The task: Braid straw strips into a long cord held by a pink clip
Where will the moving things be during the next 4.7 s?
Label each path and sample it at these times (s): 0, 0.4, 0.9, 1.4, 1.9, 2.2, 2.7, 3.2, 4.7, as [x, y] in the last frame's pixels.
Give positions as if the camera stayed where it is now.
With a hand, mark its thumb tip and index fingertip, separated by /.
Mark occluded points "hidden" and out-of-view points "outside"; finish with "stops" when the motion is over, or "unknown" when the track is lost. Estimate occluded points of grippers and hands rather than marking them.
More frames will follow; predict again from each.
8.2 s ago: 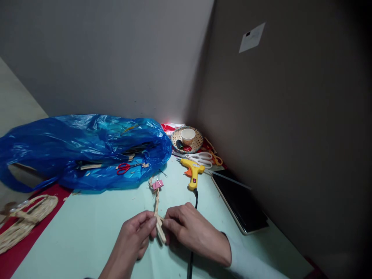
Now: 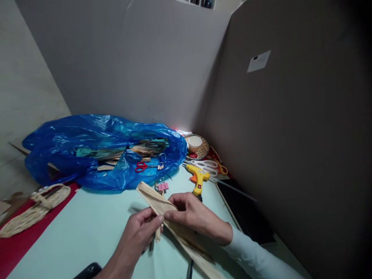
braided straw cord: [159, 231] [157, 233] [154, 239] [156, 237] [161, 207] [161, 206] [161, 209] [162, 206] [162, 210]
pale straw strip: [171, 219] [172, 219] [172, 225] [176, 232] [175, 237] [176, 235] [210, 232] [181, 252] [170, 236]
pale straw strip: hidden hidden hidden hidden [196, 159] [199, 184] stops
left hand: [168, 212]/[168, 214] [168, 213]/[167, 216] [168, 220]/[169, 213] [169, 218]/[168, 221] [167, 213]/[163, 221] [165, 210]/[162, 223] [163, 212]/[167, 205] [163, 212]/[165, 210] [166, 219]/[163, 216]
right hand: [162, 218]/[173, 217] [162, 220]/[175, 220] [163, 226]/[172, 223] [177, 210]/[179, 216] [202, 168]/[200, 158] [170, 229]/[157, 238] [196, 211]/[193, 208] [177, 247]/[191, 259] [178, 251]/[165, 230]

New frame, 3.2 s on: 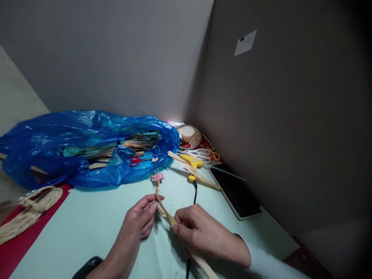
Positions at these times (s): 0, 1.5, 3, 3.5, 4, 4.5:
braided straw cord: [158, 195] [159, 199] [159, 201] [158, 204] [158, 201] [160, 201]
pale straw strip: [179, 232] [168, 221] [168, 258] [155, 219] [145, 254] [146, 253]
left hand: [160, 200]/[162, 199] [163, 206]/[161, 204] [167, 210]/[163, 208] [164, 208]/[164, 213] [163, 209]/[163, 207] [165, 210]/[162, 215]
right hand: [175, 229]/[188, 237] [176, 233]/[163, 216] [172, 220]/[167, 227] [161, 246]/[156, 243] [158, 209]/[163, 209] [171, 213]/[169, 224]

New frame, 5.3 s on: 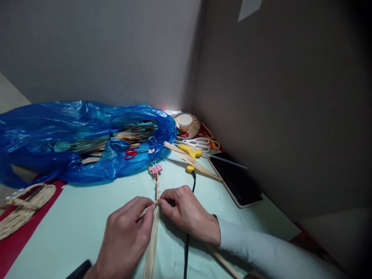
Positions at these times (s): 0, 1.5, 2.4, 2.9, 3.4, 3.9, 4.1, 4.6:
pale straw strip: [151, 248] [136, 273] [138, 261] [136, 258] [134, 253] stops
left hand: [155, 204]/[157, 214] [164, 202]/[163, 214] [163, 200]/[162, 215] [161, 197]/[158, 211] [160, 197]/[157, 206] [161, 198]/[160, 204] [161, 198]/[160, 204] [160, 197]/[158, 201]
right hand: [163, 202]/[170, 212] [171, 207]/[171, 212] [162, 225]/[154, 217] [170, 204]/[177, 216] [171, 198]/[168, 209] [164, 201]/[164, 204] stops

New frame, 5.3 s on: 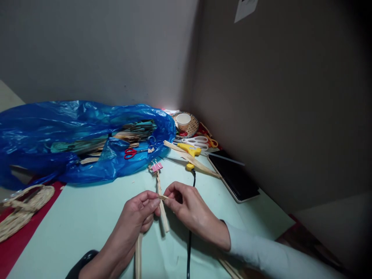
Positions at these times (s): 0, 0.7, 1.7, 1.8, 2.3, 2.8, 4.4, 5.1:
pale straw strip: [191, 159] [191, 159] [191, 159] [191, 159] [191, 159] [191, 159] [191, 159] [184, 153]
left hand: [164, 196]/[161, 200] [167, 199]/[162, 205] [164, 198]/[163, 199] [165, 199]/[163, 199] [169, 203]/[164, 202] [160, 203]/[161, 217] [170, 196]/[163, 210] unknown
right hand: [166, 200]/[166, 199] [172, 213]/[164, 211] [163, 197]/[160, 204] [160, 198]/[162, 211] [163, 199]/[166, 213] [165, 200]/[168, 212] [169, 204]/[166, 202] [191, 155]/[189, 155]

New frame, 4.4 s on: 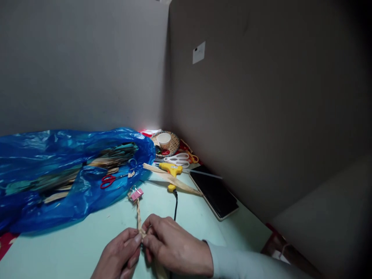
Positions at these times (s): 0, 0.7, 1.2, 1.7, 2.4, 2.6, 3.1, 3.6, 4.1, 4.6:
braided straw cord: [139, 222] [137, 225] [136, 228] [135, 237] [136, 235] hidden hidden hidden hidden hidden
pale straw strip: [172, 180] [164, 175] [153, 238] [155, 249] [146, 253] [145, 255] [147, 260] [144, 255] [144, 256] [148, 261]
right hand: [145, 240]/[142, 238] [171, 176]/[169, 176] [141, 221]/[151, 221] [144, 232]/[148, 231] [144, 242]/[151, 234] [142, 243]/[149, 236] [147, 240]/[144, 226] [145, 242]/[143, 229] [142, 245]/[143, 227] [148, 240]/[144, 224]

